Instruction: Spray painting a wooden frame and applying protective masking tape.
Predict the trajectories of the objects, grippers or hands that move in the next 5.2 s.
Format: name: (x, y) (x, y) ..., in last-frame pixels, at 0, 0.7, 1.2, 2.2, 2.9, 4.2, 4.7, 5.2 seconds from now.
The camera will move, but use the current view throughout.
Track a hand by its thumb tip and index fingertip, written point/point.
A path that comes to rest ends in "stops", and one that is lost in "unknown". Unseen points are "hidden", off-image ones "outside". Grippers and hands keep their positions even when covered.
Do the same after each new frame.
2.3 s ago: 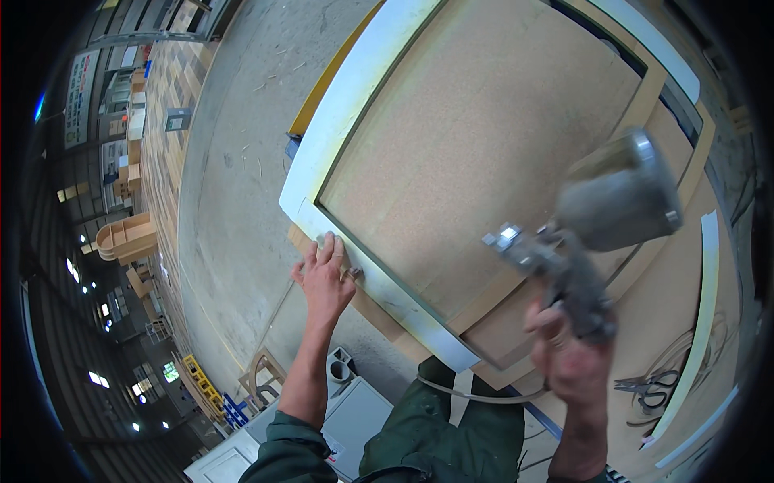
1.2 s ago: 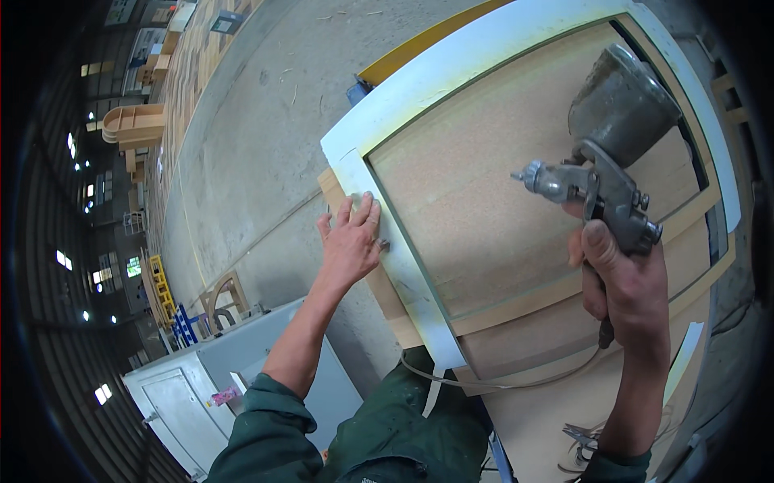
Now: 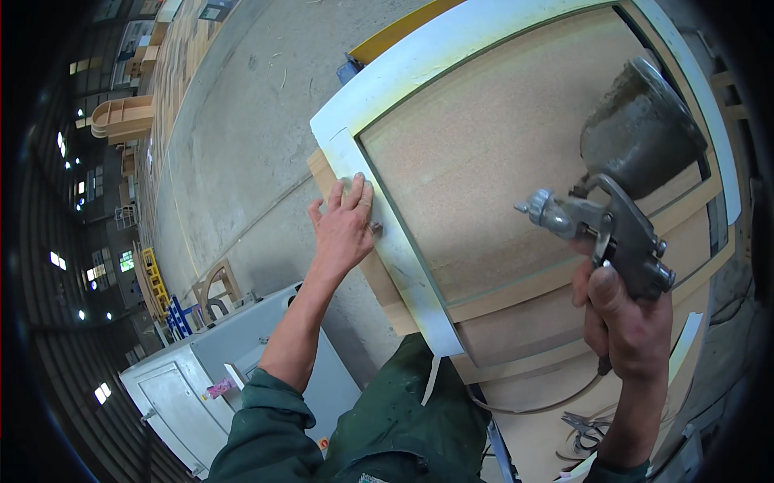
metal spray gun: (619, 199) (651, 354) (645, 243) (649, 257) (644, 281) (577, 459) (453, 458) (476, 456)
left hand: (363, 223)/(366, 187) (362, 223)/(364, 182) (355, 224)/(360, 183) (363, 222)/(367, 182) (361, 220)/(367, 183) (375, 221)/(369, 177) (381, 217)/(371, 194) (373, 208)/(369, 195)
right hand: (601, 269)/(579, 239) (631, 415)/(632, 373) (627, 312)/(606, 268) (629, 313)/(606, 294) (620, 345)/(599, 304) (543, 480)/(559, 441) (446, 451)/(461, 433) (466, 452)/(481, 432)

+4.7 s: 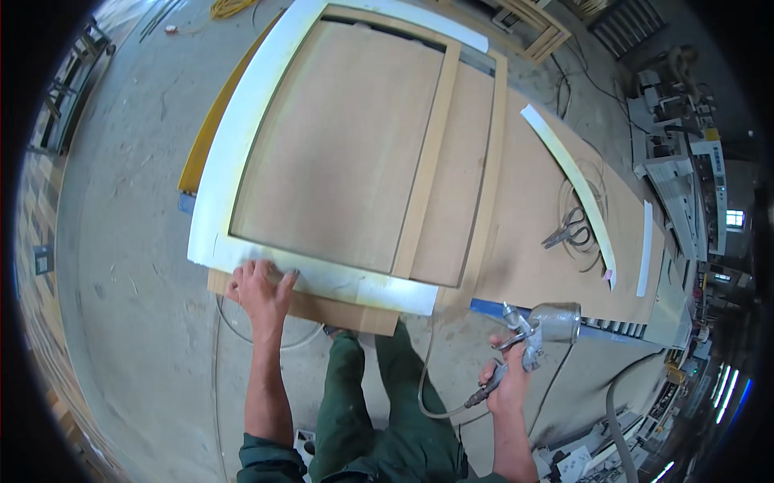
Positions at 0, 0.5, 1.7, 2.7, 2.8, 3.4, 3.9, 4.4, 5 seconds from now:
metal spray gun: (532, 334) (541, 316) (550, 240) stops
long wide white masking strip: (244, 109) (244, 109) (244, 109) (250, 79) (253, 72) (232, 79) (225, 73) (208, 78) (212, 77)
short white masking strip: (324, 278) (324, 278) (324, 278) (318, 283) (320, 281) (298, 273) (278, 260) (257, 265) (257, 269)
short white masking strip: (411, 12) (411, 12) (411, 12) outside outside outside outside outside hidden
rectangular wooden frame: (369, 145) (369, 145) (369, 145) (364, 130) (367, 128) (352, 123) (341, 119) (323, 118) (319, 137)
left hand: (292, 276)/(272, 268) (282, 275)/(271, 269) (245, 281)/(235, 272) (205, 220)/(207, 232) (209, 225)/(210, 235) (184, 230)/(186, 229) (163, 219)/(165, 220) (151, 226)/(152, 225) (141, 229)/(142, 228)
right hand: (524, 343)/(513, 330) (534, 327)/(522, 314) (543, 287)/(550, 281) (496, 247)/(496, 244) (499, 243)/(496, 240) (482, 231)/(478, 230) (464, 224)/(460, 222) (445, 236)/(439, 235) (412, 235)/(427, 243)

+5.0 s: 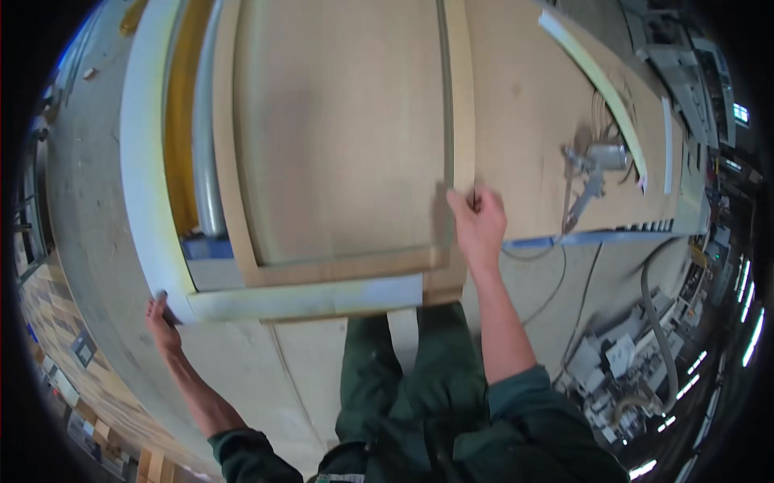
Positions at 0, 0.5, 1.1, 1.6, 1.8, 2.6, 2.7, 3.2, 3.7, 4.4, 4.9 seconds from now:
long wide white masking strip: (143, 121) (148, 143) stops
short white masking strip: (305, 298) (310, 289) (312, 280) (301, 282) (301, 282) (317, 278) (314, 281) (346, 293) (363, 280) (350, 277) (344, 276)
rectangular wooden frame: (308, 121) (315, 139) (317, 137) (307, 133) (314, 128) (319, 120) (313, 112) (309, 126) (317, 135) (306, 134) (303, 129)
left hand: (160, 297)/(161, 294) (155, 288)/(156, 289) (150, 281)/(153, 281) (155, 281)/(152, 274) (186, 288)/(167, 279) (368, 294)/(378, 272) (367, 296)/(377, 273) (409, 310)/(426, 294) (429, 286)/(435, 271) (437, 280)/(438, 263) (461, 275)/(451, 268)
right hand: (452, 195)/(469, 198) (450, 184)/(472, 192) (449, 174)/(473, 170) (451, 178)/(476, 169) (460, 177)/(483, 169) (447, 178)/(470, 171) (447, 180)/(470, 170) (450, 176)/(473, 170) (449, 178)/(471, 173) (450, 174)/(475, 167) (452, 180)/(474, 173)

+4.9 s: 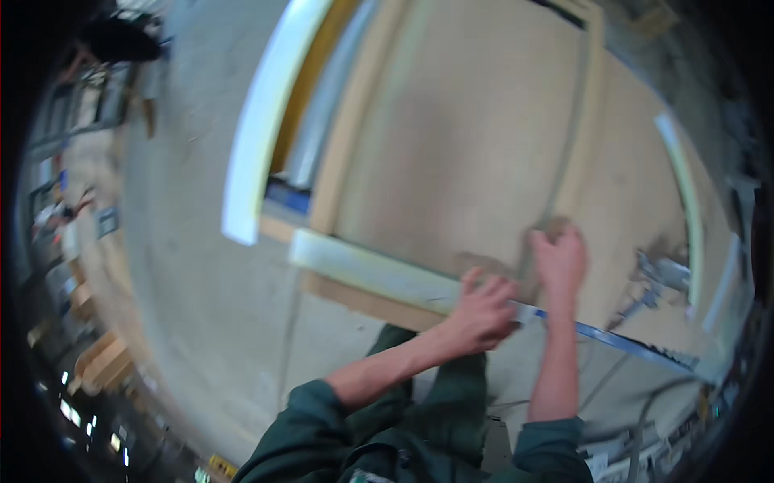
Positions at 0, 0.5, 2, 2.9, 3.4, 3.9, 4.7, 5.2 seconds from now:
long wide white masking strip: (266, 85) (266, 85) (266, 85) (266, 85) (273, 61) (262, 35) (247, 46) (186, 66)
short white masking strip: (405, 279) (409, 285) (407, 293) (421, 293) stops
rectangular wooden frame: (423, 127) (442, 96) (440, 85) (440, 103) (425, 84) (429, 79) (423, 84) (426, 90)
left hand: (510, 326)/(504, 316) (531, 280)/(523, 277) (535, 282)/(525, 285) (314, 133)/(293, 133) (248, 121)/(236, 127) (221, 119)/(205, 128) (205, 125)/(199, 130) (151, 147)/(150, 154)
right hand: (540, 235)/(560, 236) (535, 233)/(563, 231) (587, 88)/(600, 76) (606, 125)/(607, 71) (597, 122)/(597, 69) (593, 120)/(595, 66) (594, 120)/(594, 67) (590, 120)/(589, 64)

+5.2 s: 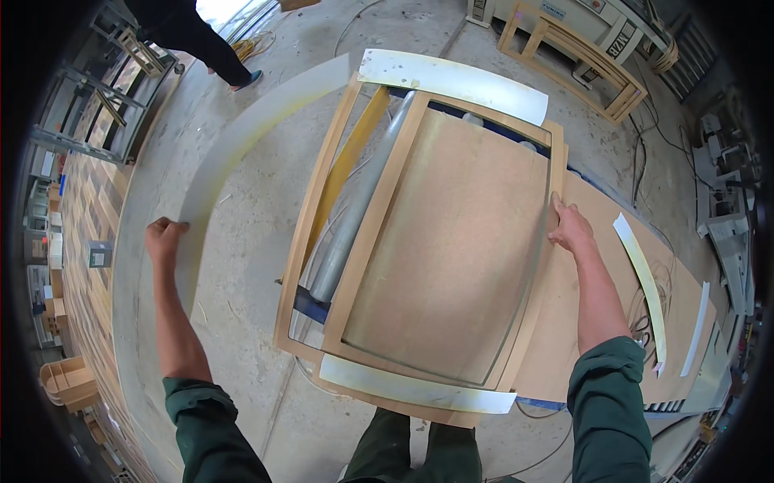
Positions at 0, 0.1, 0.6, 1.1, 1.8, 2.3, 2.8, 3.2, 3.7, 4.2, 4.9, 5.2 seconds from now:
long wide white masking strip: (220, 157) (204, 171) (174, 206) (420, 394) (601, 285) (561, 272) (548, 288) (546, 292) (546, 292) (551, 284) (548, 302) (550, 308)
rectangular wooden frame: (426, 232) (425, 237) (434, 230) (438, 248) (438, 248) (438, 248) (438, 248) (438, 248) (427, 272) (422, 265) stops
left hand: (180, 226)/(177, 232) (161, 232)/(159, 238) (140, 310)/(132, 288) (204, 436)/(210, 425) (553, 188)/(571, 167) (290, 329)/(288, 325) (258, 340)/(253, 329) (229, 316)/(227, 314) (256, 325)/(264, 328) (256, 312)/(258, 312) (246, 296)/(247, 297) (242, 293)/(245, 294)
right hand: (553, 241)/(556, 192) (551, 241)/(555, 192) (550, 240)/(554, 194) (615, 217)/(613, 206) (596, 308)/(593, 298) (560, 297)/(557, 294) (559, 312)/(574, 304) (517, 417)/(514, 419) (502, 410)/(517, 407) (517, 302)/(526, 275) (520, 307)/(526, 293) (519, 308)/(527, 293)

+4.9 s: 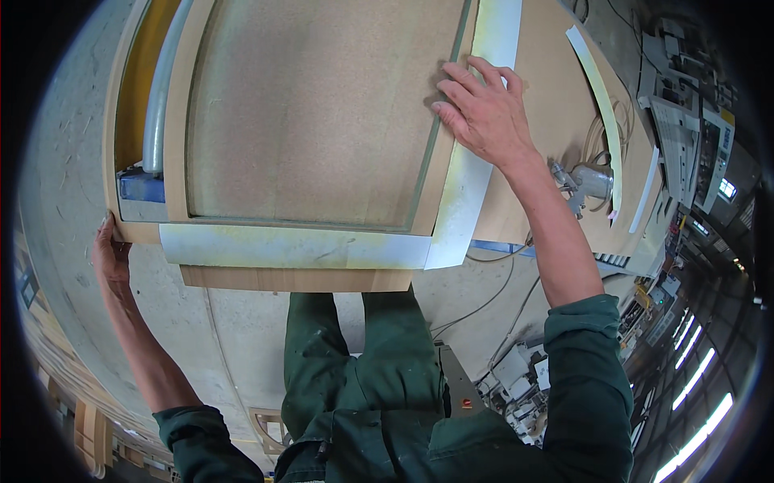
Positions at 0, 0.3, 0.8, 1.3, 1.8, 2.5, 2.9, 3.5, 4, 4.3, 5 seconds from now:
long wide white masking strip: (487, 97) (491, 106) (489, 93) (489, 88) (492, 109) (492, 110) (491, 111) (488, 111) (500, 61) (505, 56) (513, 59)
rectangular wooden frame: (290, 85) (293, 84) (292, 71) (292, 71) (292, 71) (292, 71) (292, 71) (292, 71) (292, 71) (292, 71) (308, 43)
left hand: (107, 215)/(110, 215) (104, 213)/(108, 213) (109, 222)/(95, 217) (342, 273)/(354, 231) (341, 259)/(363, 224) (373, 253)/(369, 225) (373, 255)/(377, 226) (368, 249)/(371, 238) (367, 256)/(378, 240) (373, 260)/(385, 239) (379, 259)/(388, 242)

